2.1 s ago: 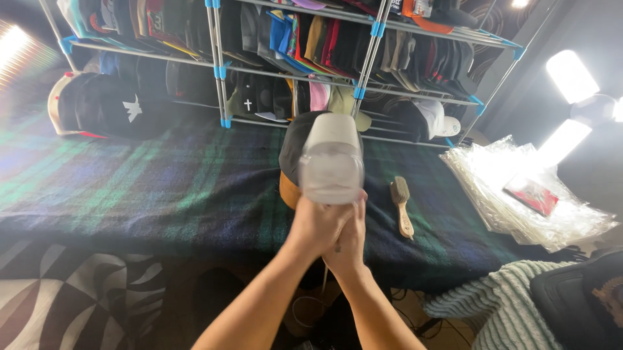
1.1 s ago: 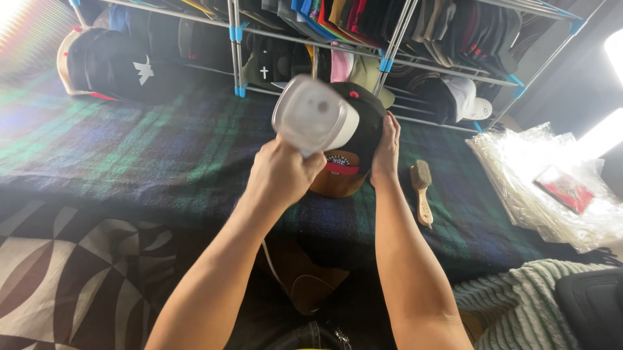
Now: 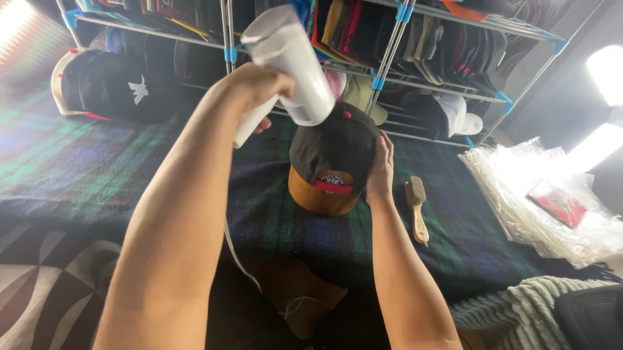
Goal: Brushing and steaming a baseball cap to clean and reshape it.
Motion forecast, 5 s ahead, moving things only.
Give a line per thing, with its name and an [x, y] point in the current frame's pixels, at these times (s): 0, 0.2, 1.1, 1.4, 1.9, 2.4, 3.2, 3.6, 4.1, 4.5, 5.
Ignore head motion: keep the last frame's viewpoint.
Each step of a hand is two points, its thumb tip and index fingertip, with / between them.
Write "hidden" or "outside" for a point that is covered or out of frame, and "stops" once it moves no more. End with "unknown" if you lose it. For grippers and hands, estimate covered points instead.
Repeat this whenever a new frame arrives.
white handheld steamer: [287, 73] [253, 107] [202, 153] [185, 146] stops
black South Park cap: [335, 146] [337, 142] [335, 138] [336, 139] [335, 140] [335, 148] [365, 39] [353, 2] [344, 57] [341, 120] [337, 142]
left hand: [289, 96]/[271, 93] [257, 119]/[248, 128] [212, 154]/[212, 170] [193, 142]/[193, 158] [187, 145]/[161, 165] [295, 133]/[293, 144] [309, 11]/[305, 31] [385, 43]/[373, 17] [308, 89]/[312, 76] [296, 164]/[311, 162] [289, 117]/[291, 109]
right hand: [383, 138]/[379, 129] [383, 137]/[381, 130] [393, 155]/[385, 147] [389, 142]/[379, 144] [371, 143]/[365, 147] [374, 152]/[368, 151] [447, 46]/[433, 41] outside/[434, 12] [381, 99]/[381, 89] [382, 184]/[375, 174] [396, 133]/[384, 125]

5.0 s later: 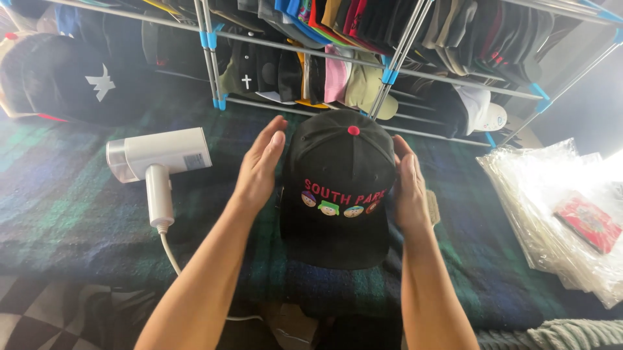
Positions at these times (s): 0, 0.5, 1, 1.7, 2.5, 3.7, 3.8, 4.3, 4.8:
white handheld steamer: [159, 160] [159, 160] [159, 160] [157, 145] [325, 69] [255, 99] [242, 120] [235, 160] [254, 119]
left hand: [279, 136]/[282, 120] [284, 137]/[302, 135] [246, 160]/[234, 154] [182, 185]/[167, 180] [294, 95]/[279, 77] [247, 148]/[228, 111] [246, 171]/[220, 142] [241, 197]/[225, 185] [250, 146]/[238, 131]
right hand: [413, 157]/[396, 139] [402, 163]/[364, 156] [403, 180]/[385, 163] [393, 186]/[381, 172] [393, 156]/[385, 142] [389, 163]/[373, 155] [376, 164]/[366, 153] [381, 160]/[369, 148] [379, 166]/[368, 152]

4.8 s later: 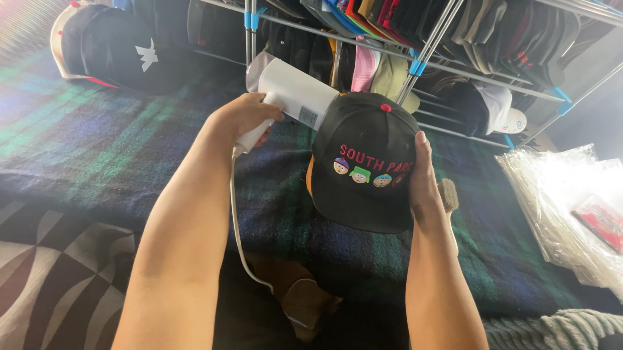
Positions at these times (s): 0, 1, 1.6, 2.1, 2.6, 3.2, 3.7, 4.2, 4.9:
white handheld steamer: [287, 95] [384, 55] [319, 50] [272, 116] [272, 113] [340, 61] [362, 87] [317, 199] [296, 192]
left hand: [281, 119]/[270, 107] [339, 57]/[355, 41] [308, 69]/[288, 68] [276, 153]/[259, 141] [272, 141]/[262, 132] [303, 86]/[293, 52] [322, 124]/[320, 82] [276, 200]/[278, 186] [263, 192]/[267, 176]
right hand: [411, 129]/[397, 126] [421, 132]/[400, 130] [424, 133]/[404, 132] [415, 129]/[391, 132] [415, 128]/[390, 134] [419, 160]/[383, 154] [414, 161]/[381, 154] [417, 164]/[395, 156] [414, 163]/[390, 156]

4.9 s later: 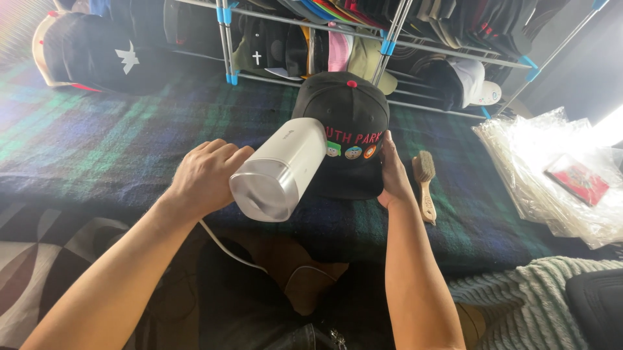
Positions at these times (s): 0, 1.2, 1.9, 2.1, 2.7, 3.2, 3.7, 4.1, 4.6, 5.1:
white handheld steamer: [278, 170] [386, 186] [442, 165] [443, 148] [383, 49] [417, 69] [433, 166] [400, 188] [303, 175] [255, 135]
black South Park cap: [344, 134] [336, 126] [337, 137] [337, 137] [337, 137] [336, 139] [334, 139] [330, 135] [335, 121] [337, 118]
left hand: [248, 173]/[250, 158] [344, 190]/[348, 174] [394, 191]/[387, 176] [402, 217]/[399, 175] [307, 177]/[284, 158] [305, 178]/[289, 158] [305, 178]/[285, 157] [307, 183]/[288, 161] [308, 187]/[299, 166] [307, 185]/[292, 163]
right hand: [387, 133]/[367, 131] [416, 130]/[392, 121] [395, 210]/[385, 189] [405, 170]/[409, 146] [388, 64]/[397, 75] [425, 87]/[430, 92] [415, 188]/[429, 193] [414, 212]/[426, 189] [332, 199]/[345, 172] [286, 164]/[301, 135]

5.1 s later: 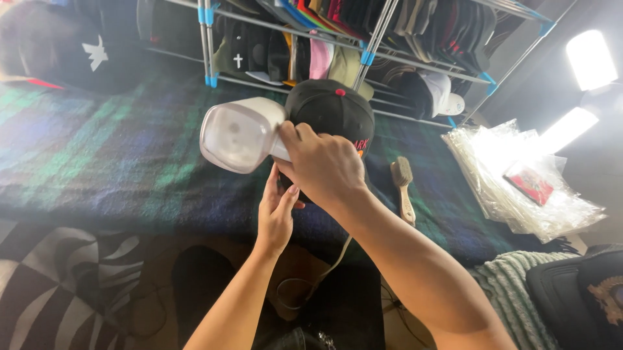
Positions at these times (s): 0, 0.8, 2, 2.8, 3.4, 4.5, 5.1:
white handheld steamer: [248, 136] [417, 78] [431, 130] [393, 112] [438, 147] [256, 115] [410, 152]
black South Park cap: [331, 122] [329, 141] stops
left hand: [295, 187]/[279, 165] [289, 185]/[274, 160] [283, 188]/[269, 164] [281, 196]/[270, 173] [284, 185]/[274, 163] [232, 181]/[281, 167] [273, 175]/[280, 157]
right hand: [279, 166]/[296, 137] [414, 93]/[427, 104] [424, 140]/[423, 154] [393, 115]/[393, 133] [440, 168]/[446, 182] [273, 146]/[289, 122] [405, 181]/[414, 162]

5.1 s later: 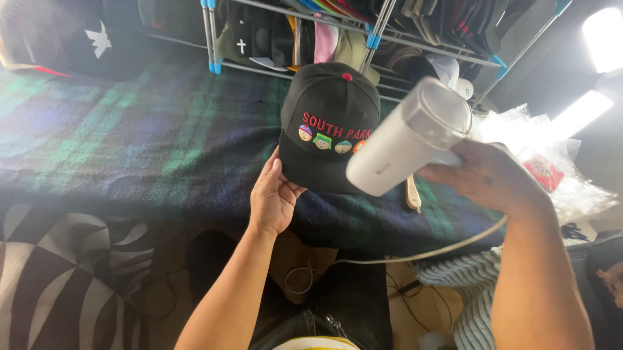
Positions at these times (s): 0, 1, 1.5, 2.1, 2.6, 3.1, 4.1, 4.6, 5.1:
white handheld steamer: [411, 138] [250, 103] [419, 86] [415, 52] [416, 147] [401, 118] [391, 73] [441, 100] [326, 67]
black South Park cap: [328, 128] [334, 108] [321, 131] [325, 129] [324, 132] [323, 125] [322, 129] [323, 128] [321, 146]
left hand: [274, 164]/[280, 146] [234, 167]/[283, 149] [276, 167]/[281, 149] [280, 166]/[285, 151] [281, 166]/[283, 147] [288, 168]/[290, 148] [284, 170]/[286, 160] [288, 169]/[293, 165] [284, 173]/[288, 169]
right hand: [406, 167]/[415, 148] [267, 138]/[285, 114] [397, 126]/[422, 116] [419, 57]/[424, 78] [418, 153]/[403, 168] [399, 121]/[395, 143] [397, 75]/[403, 99] [428, 123]/[441, 137] [326, 118]/[355, 99]

